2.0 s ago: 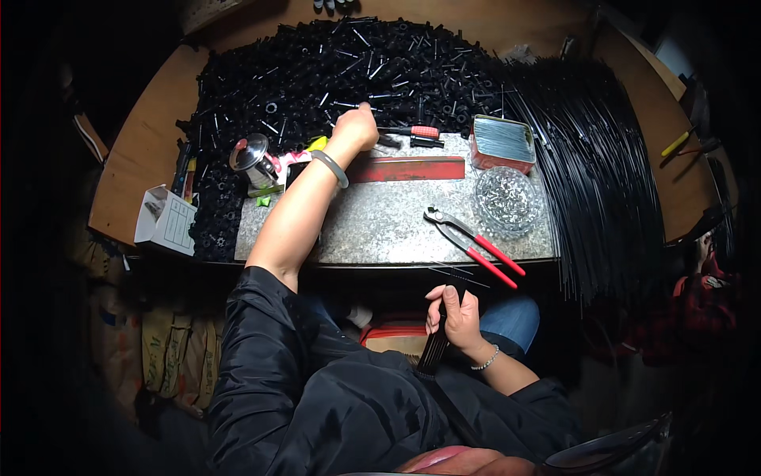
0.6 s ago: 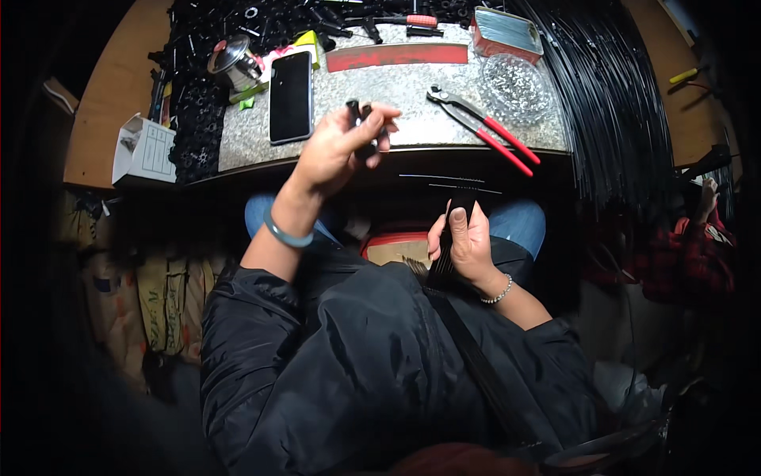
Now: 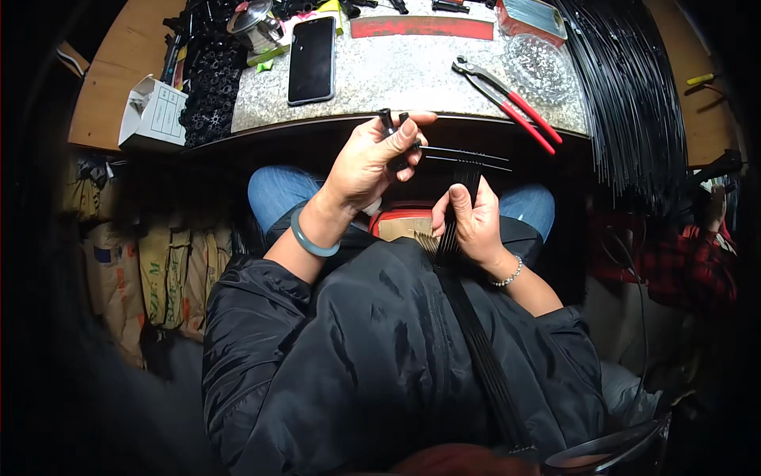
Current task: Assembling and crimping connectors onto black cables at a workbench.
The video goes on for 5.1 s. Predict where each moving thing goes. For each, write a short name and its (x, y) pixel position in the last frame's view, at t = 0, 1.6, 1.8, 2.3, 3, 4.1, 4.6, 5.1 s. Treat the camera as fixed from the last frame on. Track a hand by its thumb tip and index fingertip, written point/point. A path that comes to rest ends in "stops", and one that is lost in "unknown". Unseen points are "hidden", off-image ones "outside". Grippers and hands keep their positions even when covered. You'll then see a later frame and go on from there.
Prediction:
black plastic sleeve connector: (407, 133) (438, 137) (436, 138) (443, 141) (441, 140) (446, 138) stops
black plastic stepped cap connector: (389, 125) (394, 135) (392, 133) (381, 146) (391, 153) (401, 138) (393, 137) (397, 172)
left hand: (410, 122)/(429, 123) (434, 138)/(443, 140) (434, 136)/(442, 136) (418, 141)/(440, 135) (441, 161)/(442, 133) (437, 153)/(440, 148) (434, 147)/(434, 144) (434, 157)/(433, 147)
right hand: (456, 186)/(447, 189) (447, 183)/(428, 175) (448, 183)/(430, 177) (447, 182)/(430, 176) (453, 181)/(435, 180) (468, 167)/(426, 189) (465, 164)/(431, 202) (466, 164)/(437, 204)

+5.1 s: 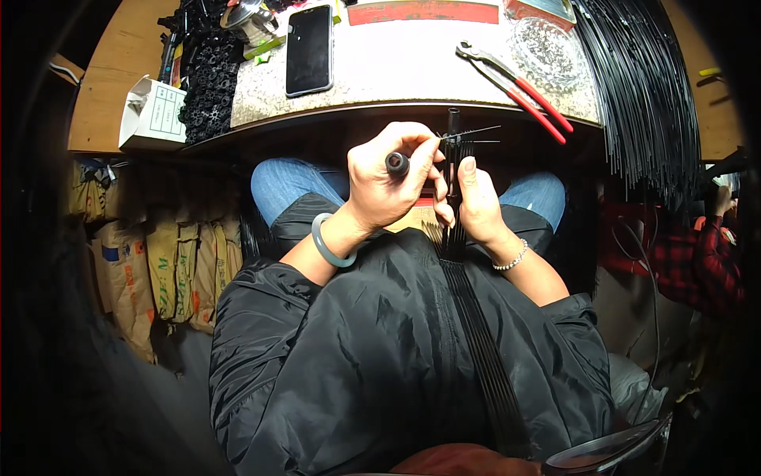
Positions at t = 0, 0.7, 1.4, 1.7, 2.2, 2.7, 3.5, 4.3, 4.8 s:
bundle of thin black rods with tie wires: (454, 271) hidden hidden (454, 266) (456, 266) (452, 272) (463, 290) (464, 119) (421, 119)
black plastic stepped cap connector: (397, 164) (443, 91) (453, 96) (456, 96) (455, 103) (467, 113) (504, 201) (464, 69) (452, 67)
left hand: (436, 147)/(435, 137) (441, 76)/(465, 85) (452, 88)/(465, 90) (457, 113)/(470, 115) (458, 126)/(469, 126) (462, 169)/(470, 121) (468, 220)/(485, 197) (473, 140)/(449, 79) (446, 107)/(442, 83)

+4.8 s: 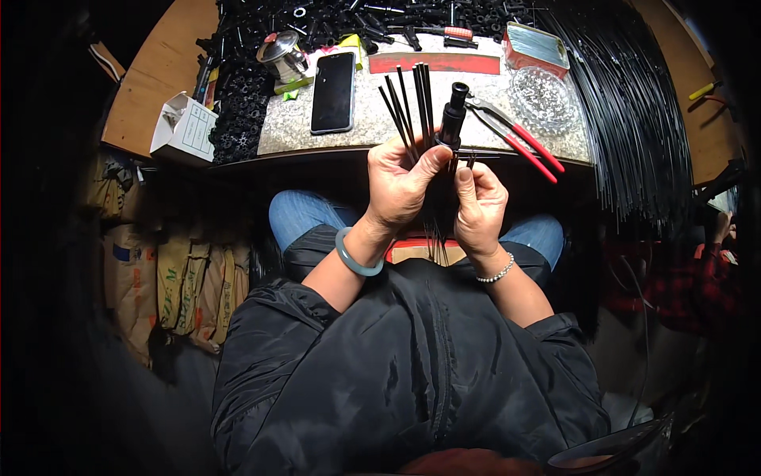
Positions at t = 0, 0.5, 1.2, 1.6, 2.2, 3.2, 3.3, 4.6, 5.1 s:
black plastic stepped cap connector: (453, 117) (448, 115) (439, 111) (441, 113) (440, 111) (434, 115) stops
left hand: (446, 150)/(444, 130) (444, 150)/(440, 127) (437, 147)/(434, 127) (434, 146)/(433, 127) (433, 145)/(433, 128) (432, 154)/(425, 131) (431, 155)/(424, 132) (431, 158)/(436, 146) (433, 159)/(434, 134)
right hand: (452, 175)/(455, 164) (449, 167)/(446, 168) (443, 159)/(436, 159) (442, 158)/(437, 158) (442, 161)/(436, 159) (440, 162)/(436, 160) stops

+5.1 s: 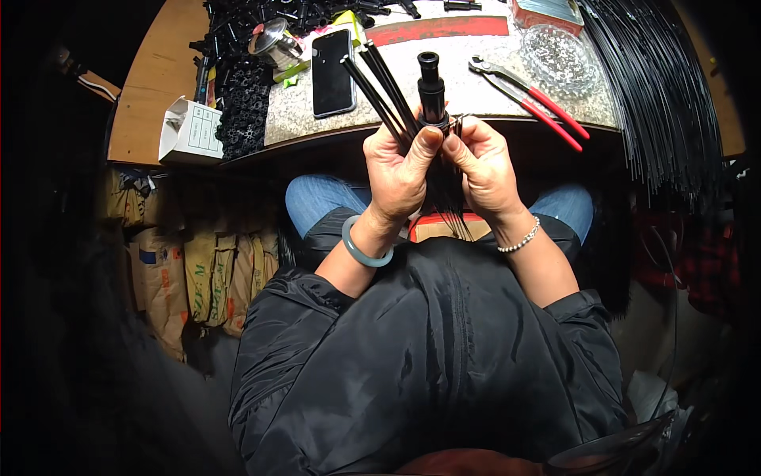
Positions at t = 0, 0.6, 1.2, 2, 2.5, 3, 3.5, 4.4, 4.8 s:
left hand: (436, 134)/(437, 106) (434, 128)/(424, 103) (431, 136)/(427, 106) (428, 134)/(428, 107) (427, 137)/(428, 109) (426, 140)/(437, 115) (431, 133)/(426, 106) (425, 137)/(432, 107) (419, 142)/(439, 112)

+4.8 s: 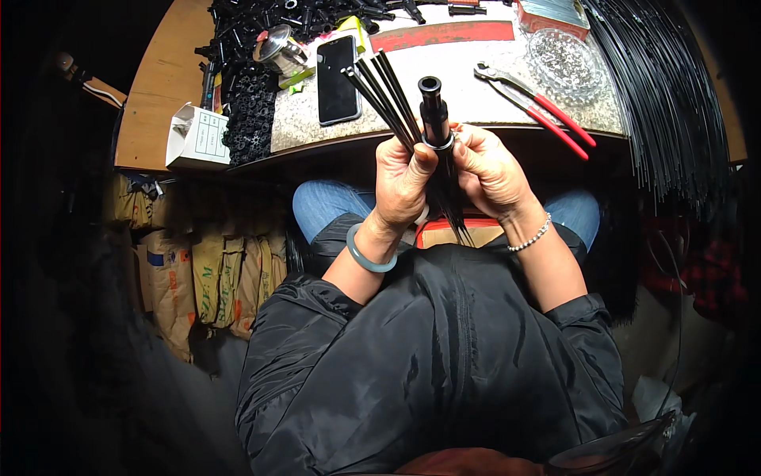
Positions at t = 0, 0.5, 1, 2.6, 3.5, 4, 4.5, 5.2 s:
bundle of thin black rods with tie wires: (422, 151) (399, 126) (386, 132) (358, 138) (368, 137) (364, 150) (375, 152) (387, 161)
black plastic stepped cap connector: (434, 112) (391, 78) (381, 103) (330, 101) (355, 90) (367, 116) (374, 118) (396, 134)
red-handled pincer pliers: hidden hidden hidden (525, 101) (480, 146) (477, 190) (481, 228) (496, 199)
left hand: (422, 155)/(442, 122) (369, 133)/(423, 71) (439, 122)/(452, 103) (402, 121)/(416, 95) (408, 121)/(413, 112) (414, 142)/(421, 114) (423, 150)/(431, 117) (430, 152)/(441, 127)
right hand: (453, 142)/(448, 147) (406, 196)/(417, 182) (425, 208)/(469, 113) (532, 122)/(541, 115) (515, 180)/(527, 165) (510, 240)/(492, 184) (519, 302)/(494, 248) (518, 229)/(532, 236)

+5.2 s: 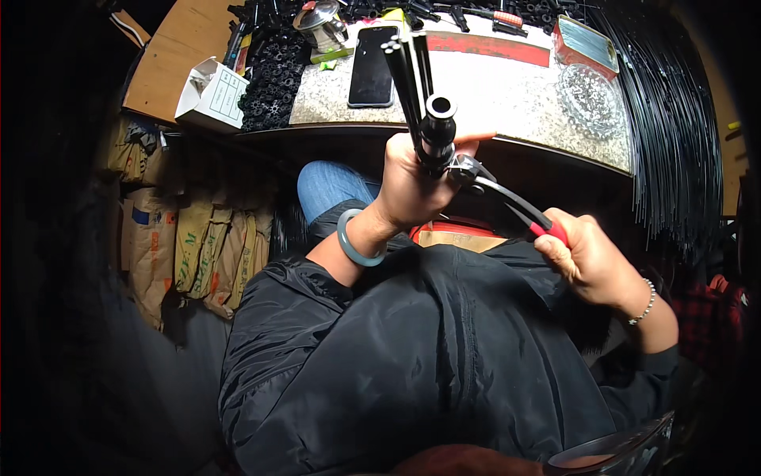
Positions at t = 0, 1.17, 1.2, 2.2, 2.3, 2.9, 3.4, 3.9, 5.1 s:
bundle of thin black rods with tie wires: (424, 152) (459, 158) (459, 158) (430, 132) (428, 133) (433, 144) (436, 143) (436, 140) (416, 144)
black plastic stepped cap connector: (439, 129) (481, 133) (480, 132) (444, 96) (445, 97) (452, 120) (453, 119) (452, 111) (414, 127)
red-handled pincer pliers: (518, 207) (530, 130) (531, 131) (542, 172) (543, 174) (520, 227) (513, 227) (517, 201) (585, 96)
left hand: (467, 152)/(483, 131) (503, 181)/(510, 148) (503, 181)/(509, 149) (465, 130)/(482, 118) (465, 133)/(483, 119) (485, 150)/(501, 128) (486, 154)/(504, 127) (474, 149)/(493, 131) (466, 143)/(477, 121)
right hand: (535, 237)/(545, 245) (475, 188)/(482, 167) (475, 189)/(483, 167) (568, 198)/(580, 193) (568, 203)/(583, 200) (536, 285)/(522, 244) (521, 282)/(515, 226) (533, 232)/(523, 183) (600, 111)/(601, 109)

